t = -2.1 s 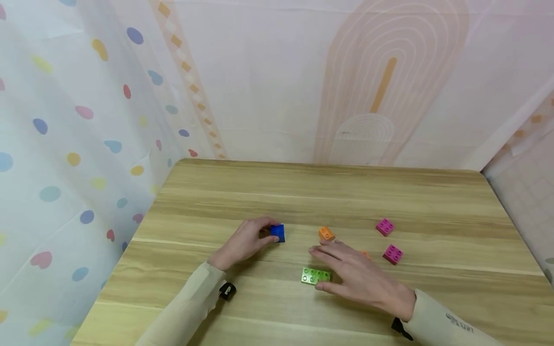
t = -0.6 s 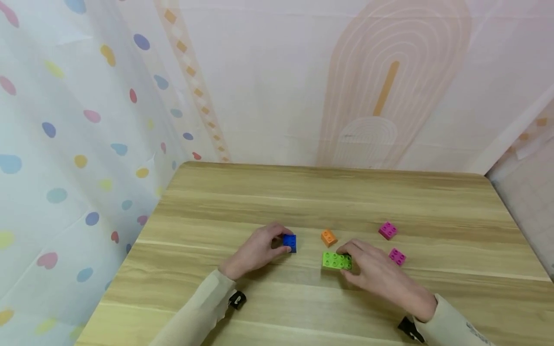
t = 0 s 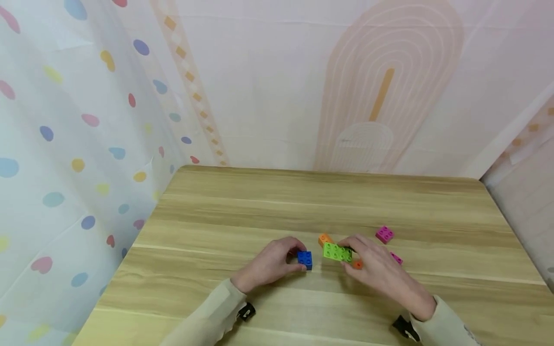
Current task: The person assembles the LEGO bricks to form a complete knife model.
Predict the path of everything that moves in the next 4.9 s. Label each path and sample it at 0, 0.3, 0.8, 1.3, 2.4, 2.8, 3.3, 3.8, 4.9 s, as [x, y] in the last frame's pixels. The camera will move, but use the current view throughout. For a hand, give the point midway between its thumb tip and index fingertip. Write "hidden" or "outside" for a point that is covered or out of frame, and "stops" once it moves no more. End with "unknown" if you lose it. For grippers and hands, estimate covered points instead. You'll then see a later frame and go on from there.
blue square LEGO brick: [305, 259] [309, 265] [312, 269] stops
long lime green LEGO brick: [338, 253] [336, 251] [335, 249] [323, 255] [314, 262] stops
right hand: [327, 254] [326, 251] [324, 250] [311, 255] [304, 263] stops

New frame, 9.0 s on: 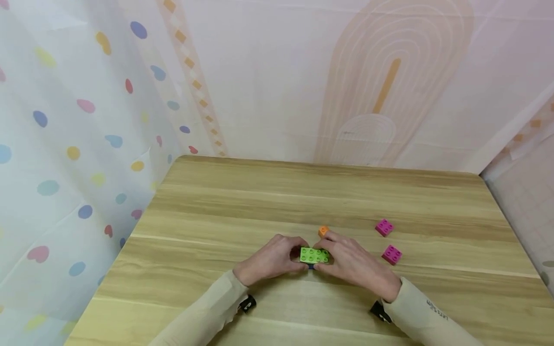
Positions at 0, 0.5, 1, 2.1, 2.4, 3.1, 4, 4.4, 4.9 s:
right hand: [302, 259] [300, 258] [300, 258] [310, 257] [310, 257] [311, 257] [343, 251] [346, 257] [346, 260]

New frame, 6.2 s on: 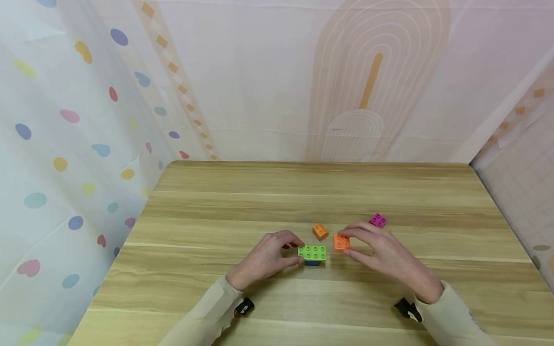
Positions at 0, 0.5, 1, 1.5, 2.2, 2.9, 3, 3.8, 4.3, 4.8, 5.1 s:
orange square LEGO brick: [341, 242] [329, 243] [318, 248] [315, 248] stops
right hand: [328, 242] [317, 245] [305, 248] [299, 249] [299, 251] [298, 254] [298, 254] [300, 250] [311, 247] [337, 239] [352, 231]

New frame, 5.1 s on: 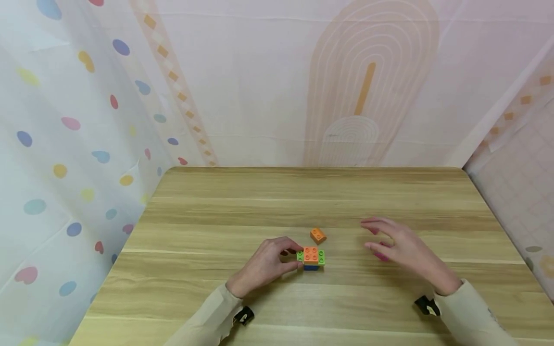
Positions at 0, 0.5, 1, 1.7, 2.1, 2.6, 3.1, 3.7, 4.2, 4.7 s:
magenta square LEGO brick: [374, 229] [374, 229] [374, 229] [375, 226] [374, 225] [369, 222] [356, 228] [342, 238] [331, 243] [322, 248]
right hand: [349, 234] [359, 225] [360, 222] [359, 224] [360, 222] [354, 221] [342, 226] [327, 236] [316, 243] [307, 249]

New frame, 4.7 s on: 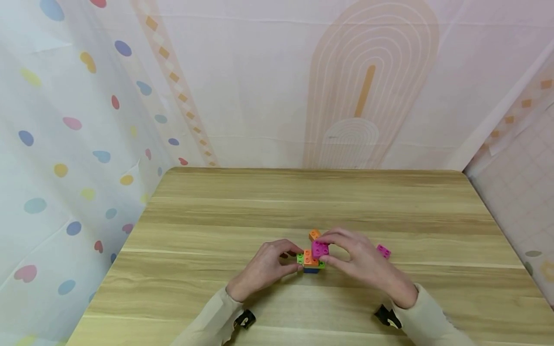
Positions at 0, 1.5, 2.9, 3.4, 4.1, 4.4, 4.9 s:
magenta square LEGO brick: [320, 250] [312, 255] stops
right hand: [305, 250] [297, 256] [298, 255] [301, 253] [347, 244] [358, 245] [364, 250]

